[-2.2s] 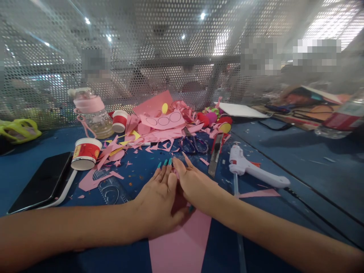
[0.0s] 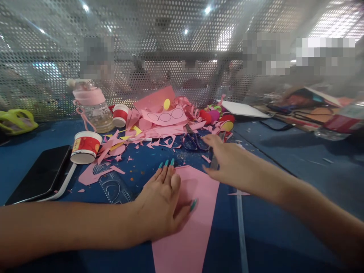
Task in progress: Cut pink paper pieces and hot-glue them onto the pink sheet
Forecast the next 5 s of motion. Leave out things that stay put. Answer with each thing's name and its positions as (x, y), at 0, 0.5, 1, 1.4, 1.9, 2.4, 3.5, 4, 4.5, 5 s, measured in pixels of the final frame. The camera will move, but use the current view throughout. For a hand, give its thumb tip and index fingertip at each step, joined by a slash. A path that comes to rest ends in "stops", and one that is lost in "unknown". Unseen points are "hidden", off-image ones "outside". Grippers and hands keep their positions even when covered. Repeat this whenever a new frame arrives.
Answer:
white hot glue gun: (245, 162) (244, 161) (246, 141) (211, 162) (209, 164) (215, 164) (213, 166) (221, 166) (231, 166) (239, 159)
right hand: (211, 166)/(206, 149) (247, 168)/(247, 163) (238, 146)/(232, 159) (204, 168)/(210, 182) (202, 169)/(210, 178) (205, 171)/(216, 183) (203, 173)/(213, 186) (209, 172)/(221, 189) (218, 171)/(229, 189) (245, 167)/(249, 164)

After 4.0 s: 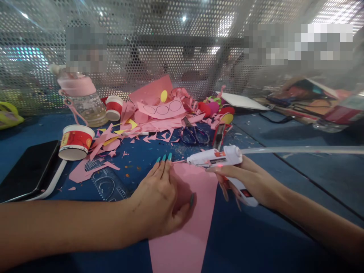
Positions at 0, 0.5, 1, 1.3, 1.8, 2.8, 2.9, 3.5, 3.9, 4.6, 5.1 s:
white hot glue gun: (223, 160) (233, 160) (240, 152) (239, 157) stops
left hand: (189, 202)/(173, 169) (187, 203)/(172, 169) (189, 201)/(173, 169) (188, 204)/(173, 169) (188, 203)/(172, 171) (188, 203)/(174, 168) (188, 203)/(174, 169) (188, 204)/(174, 169) (189, 204)/(175, 170) (190, 215)/(177, 174) (201, 226)/(177, 181)
right hand: (210, 167)/(222, 184) (219, 165)/(230, 184) (246, 161)/(250, 157) (222, 170)/(202, 143) (197, 173)/(179, 145) (197, 176)/(178, 147) (197, 176)/(179, 147) (198, 177)/(180, 147) (198, 178)/(180, 148) (198, 182)/(182, 149) (199, 185)/(182, 151)

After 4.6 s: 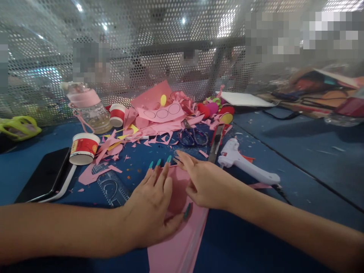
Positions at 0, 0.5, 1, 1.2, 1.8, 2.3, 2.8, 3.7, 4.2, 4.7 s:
white hot glue gun: (237, 158) (237, 158) (237, 158) (237, 158) (237, 158) (237, 158) (237, 158) (258, 147) (222, 172) (183, 197)
left hand: (184, 214)/(173, 176) (193, 223)/(173, 182) (170, 206)/(160, 156) (164, 184)/(167, 151) (176, 165)/(178, 144) (176, 163)/(181, 148) (173, 165)/(188, 148) (173, 166)/(189, 156) stops
right hand: (192, 182)/(177, 151) (193, 185)/(177, 153) (196, 186)/(177, 154) (195, 185)/(179, 157) (197, 186)/(179, 159) (195, 185)/(180, 157) (202, 159)/(196, 142) (252, 154)/(247, 153) unknown

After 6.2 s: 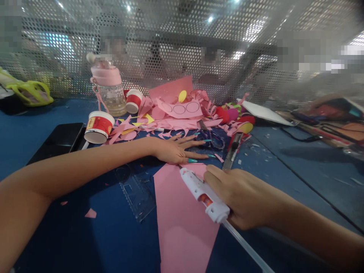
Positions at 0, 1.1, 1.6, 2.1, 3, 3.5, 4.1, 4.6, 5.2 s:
white hot glue gun: (206, 197) (211, 198) (212, 198) (214, 198) (223, 199) (232, 198) (219, 198) (224, 198) (236, 198)
right hand: (215, 200)/(212, 192) (218, 202)/(215, 193) (219, 203)/(215, 194) (221, 203)/(218, 194) (231, 204)/(226, 196) (235, 203)/(235, 198) (226, 201)/(222, 195) (229, 202)/(225, 196) (242, 200)/(239, 200)

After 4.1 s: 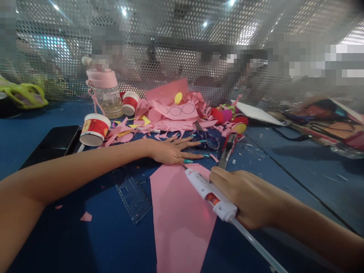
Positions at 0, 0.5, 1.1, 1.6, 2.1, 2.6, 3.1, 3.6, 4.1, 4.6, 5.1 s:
white hot glue gun: (213, 196) (218, 196) (229, 196) (217, 196) (210, 194) (208, 194) (215, 195) (210, 195) (213, 194) (226, 195) (204, 194)
right hand: (220, 200)/(216, 194) (222, 200)/(219, 195) (235, 198)/(232, 198) (221, 200)/(218, 195) (213, 197)/(215, 194) (214, 198)/(213, 195) (220, 199)/(218, 194) (214, 197)/(214, 194) (219, 199)/(217, 194) (232, 198)/(228, 196) (211, 197)/(210, 193)

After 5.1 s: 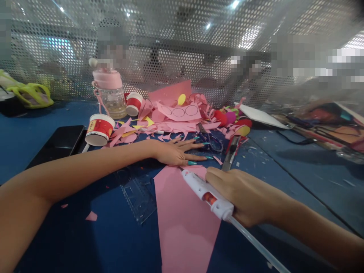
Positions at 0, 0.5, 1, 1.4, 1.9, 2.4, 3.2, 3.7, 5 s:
white hot glue gun: (209, 196) (200, 195) (212, 196) (224, 197) (245, 193) (248, 160) stops
left hand: (189, 167)/(206, 160) (190, 165)/(206, 160) (189, 167)/(206, 160) (191, 166)/(207, 159) (190, 166)/(207, 159) (190, 166)/(206, 159) (189, 165)/(206, 156) (191, 166)/(203, 152) (192, 167)/(200, 153)
right hand: (216, 200)/(215, 196) (206, 200)/(203, 193) (218, 201)/(215, 196) (230, 202)/(227, 198) (248, 196)/(246, 191) (242, 164)/(256, 143) (209, 180)/(203, 152) (208, 184)/(202, 155) (208, 188)/(203, 161)

